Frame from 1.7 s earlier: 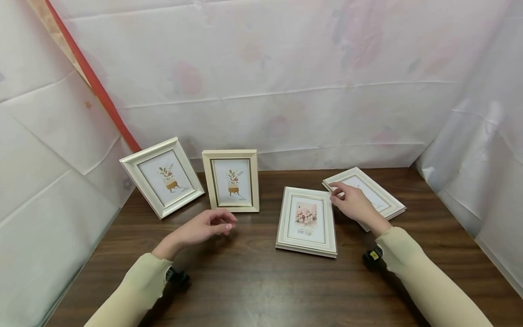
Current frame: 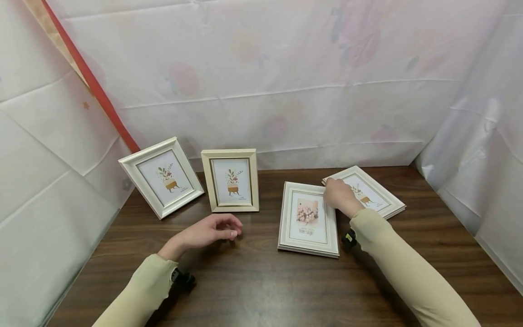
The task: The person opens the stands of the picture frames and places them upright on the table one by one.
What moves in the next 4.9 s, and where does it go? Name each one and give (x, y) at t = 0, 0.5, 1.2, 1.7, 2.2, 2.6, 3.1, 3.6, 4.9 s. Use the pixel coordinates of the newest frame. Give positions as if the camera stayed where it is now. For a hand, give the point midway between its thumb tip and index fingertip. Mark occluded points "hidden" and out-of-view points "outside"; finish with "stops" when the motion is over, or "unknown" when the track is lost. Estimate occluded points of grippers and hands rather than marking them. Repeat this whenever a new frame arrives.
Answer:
white picture frame with pink flower photo: (308, 218) (311, 218) (312, 219) (310, 222) (308, 224) (310, 224) (308, 223) (309, 224) (323, 239)
left hand: (232, 233) (227, 228) (201, 208) (197, 205) (201, 207) (211, 212) (223, 221) (233, 231) (221, 221)
right hand: (323, 191) (326, 184) (330, 183) (327, 184) (327, 184) (331, 178) (333, 174) (329, 171) (324, 178)

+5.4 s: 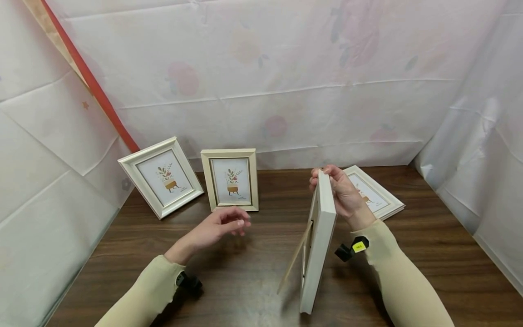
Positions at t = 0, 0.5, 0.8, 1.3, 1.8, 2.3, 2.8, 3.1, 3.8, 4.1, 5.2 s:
white picture frame with pink flower photo: (318, 238) (315, 235) (316, 236) (313, 236) (313, 235) (326, 240) (329, 244) (324, 241) (323, 234) (326, 230) (302, 194)
left hand: (239, 222) (271, 251) (278, 260) (279, 265) (276, 271) (267, 262) (261, 248) (262, 252) (249, 240) (237, 229) (236, 238)
right hand: (322, 177) (322, 175) (321, 177) (322, 177) (322, 176) (324, 179) (324, 183) (324, 181) (334, 180) (340, 180) (326, 161)

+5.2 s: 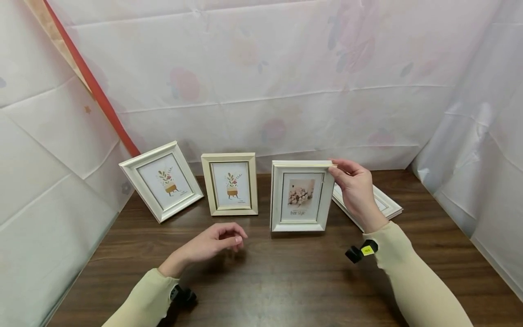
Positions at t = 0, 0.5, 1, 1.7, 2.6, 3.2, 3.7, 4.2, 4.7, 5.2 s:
white picture frame with pink flower photo: (301, 196) (295, 187) stops
white picture frame with potted plant drawing: (380, 200) (380, 200) (380, 200) (380, 200) (380, 200) (380, 200) (380, 200) (361, 196) (361, 193) (361, 191)
left hand: (236, 240) (240, 244) (223, 226) (210, 225) (228, 236) (246, 248) (249, 250) (249, 250) (248, 248) (243, 246)
right hand: (324, 164) (316, 158) (311, 158) (316, 163) (363, 179) (366, 173) (360, 178) (359, 180) (363, 181) (365, 171)

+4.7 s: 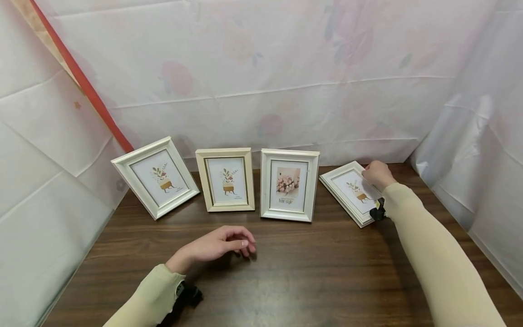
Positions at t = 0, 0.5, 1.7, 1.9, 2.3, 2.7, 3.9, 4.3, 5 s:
white picture frame with potted plant drawing: (356, 193) (358, 192) (372, 192) (374, 192) (378, 193) (376, 196) (346, 210) (331, 219) (317, 228)
left hand: (244, 246) (240, 243) (209, 223) (201, 222) (199, 222) (206, 226) (234, 238) (250, 247) (284, 259)
right hand: (361, 175) (363, 166) (390, 159) (396, 159) (402, 159) (399, 159) (360, 166) (343, 170) (324, 176)

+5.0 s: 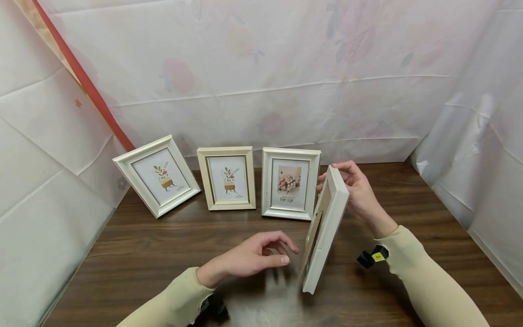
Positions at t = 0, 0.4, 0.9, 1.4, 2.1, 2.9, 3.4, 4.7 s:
white picture frame with potted plant drawing: (324, 227) (319, 228) (319, 230) (321, 233) (327, 238) (338, 230) (363, 226) (374, 174)
left hand: (286, 257) (289, 263) (291, 265) (288, 268) (277, 262) (264, 249) (242, 244) (249, 260)
right hand: (325, 175) (321, 176) (320, 176) (320, 177) (319, 181) (340, 178) (378, 180) (406, 150)

